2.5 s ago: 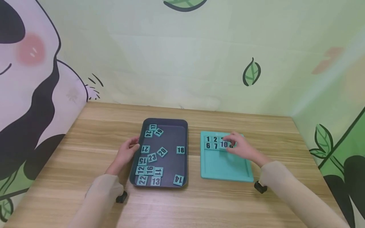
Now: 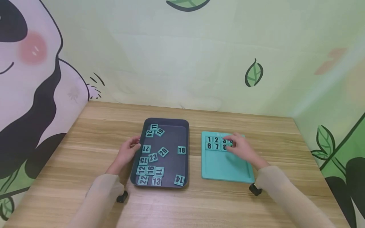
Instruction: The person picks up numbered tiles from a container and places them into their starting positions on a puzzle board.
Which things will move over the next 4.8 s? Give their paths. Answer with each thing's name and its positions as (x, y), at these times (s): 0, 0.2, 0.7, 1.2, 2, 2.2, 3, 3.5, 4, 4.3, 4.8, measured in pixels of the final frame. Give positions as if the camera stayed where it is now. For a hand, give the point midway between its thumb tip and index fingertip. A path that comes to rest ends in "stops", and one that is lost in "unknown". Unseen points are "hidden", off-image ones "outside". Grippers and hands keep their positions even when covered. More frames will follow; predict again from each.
teal number tile 11: (160, 172) (160, 172) (160, 172) (160, 172) (160, 171) (162, 168) (163, 167) (175, 161) (198, 153) (208, 150) (212, 151)
right hand: (219, 141) (209, 141) (185, 147) (165, 162) (159, 165) (161, 162) (162, 162) (173, 157) (194, 150) (204, 147) (207, 149)

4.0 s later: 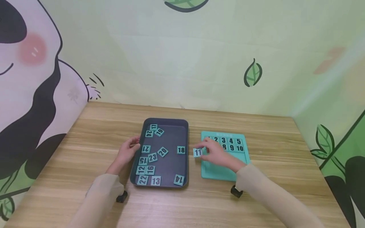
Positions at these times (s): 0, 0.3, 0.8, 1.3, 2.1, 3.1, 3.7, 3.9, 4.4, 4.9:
teal number tile 11: (198, 153) (208, 150) (211, 151) (209, 153) hidden (209, 153) stops
right hand: (194, 149) (203, 147) (206, 149) (205, 150) (194, 145) (168, 145) (157, 130) (156, 129) (151, 139) (147, 155)

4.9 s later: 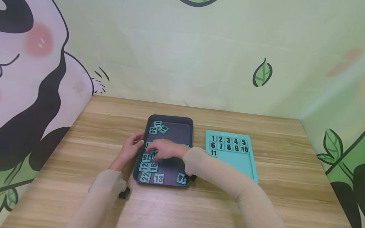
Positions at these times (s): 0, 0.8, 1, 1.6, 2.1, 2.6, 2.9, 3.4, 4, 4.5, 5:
teal number tile 12: (144, 167) (143, 167) (144, 166) (154, 167) (154, 165) (153, 167) (153, 166) (160, 162) (185, 154) (207, 148) (219, 150)
right hand: (150, 152) (148, 165) (148, 167) (154, 164) (154, 163) (154, 162) (154, 161) (161, 157) (183, 150) (203, 145) (215, 146)

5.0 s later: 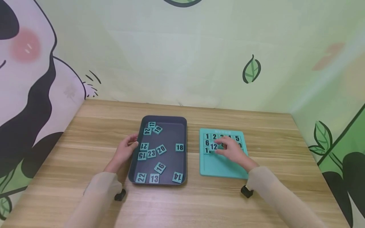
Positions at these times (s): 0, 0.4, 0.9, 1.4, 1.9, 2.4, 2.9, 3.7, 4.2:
right hand: (209, 144) (212, 147) (212, 148) (210, 147) (205, 142) (194, 140) (178, 148) (155, 172) (153, 172)

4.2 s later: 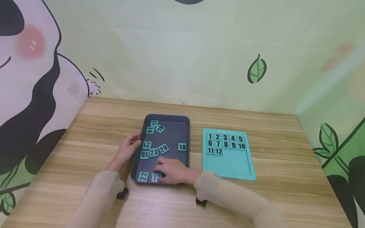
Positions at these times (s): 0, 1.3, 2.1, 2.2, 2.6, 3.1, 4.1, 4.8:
teal number tile 13: (156, 177) (165, 164) (203, 146) (209, 146) (225, 146) (228, 151) stops
right hand: (156, 171) (165, 159) (200, 144) (205, 143) (220, 143) (223, 148) (219, 146) (197, 151)

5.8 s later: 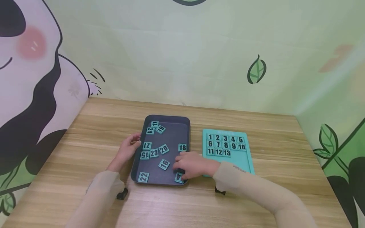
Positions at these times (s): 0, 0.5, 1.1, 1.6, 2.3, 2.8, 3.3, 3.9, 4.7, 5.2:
teal number tile 14: (180, 178) (178, 178) (173, 172) (173, 171) (169, 172) (179, 156) (208, 150) (229, 151) (235, 153) (235, 153)
right hand: (176, 170) (175, 171) (171, 165) (172, 163) (170, 165) (179, 153) (204, 147) (223, 148) (229, 150) (226, 148)

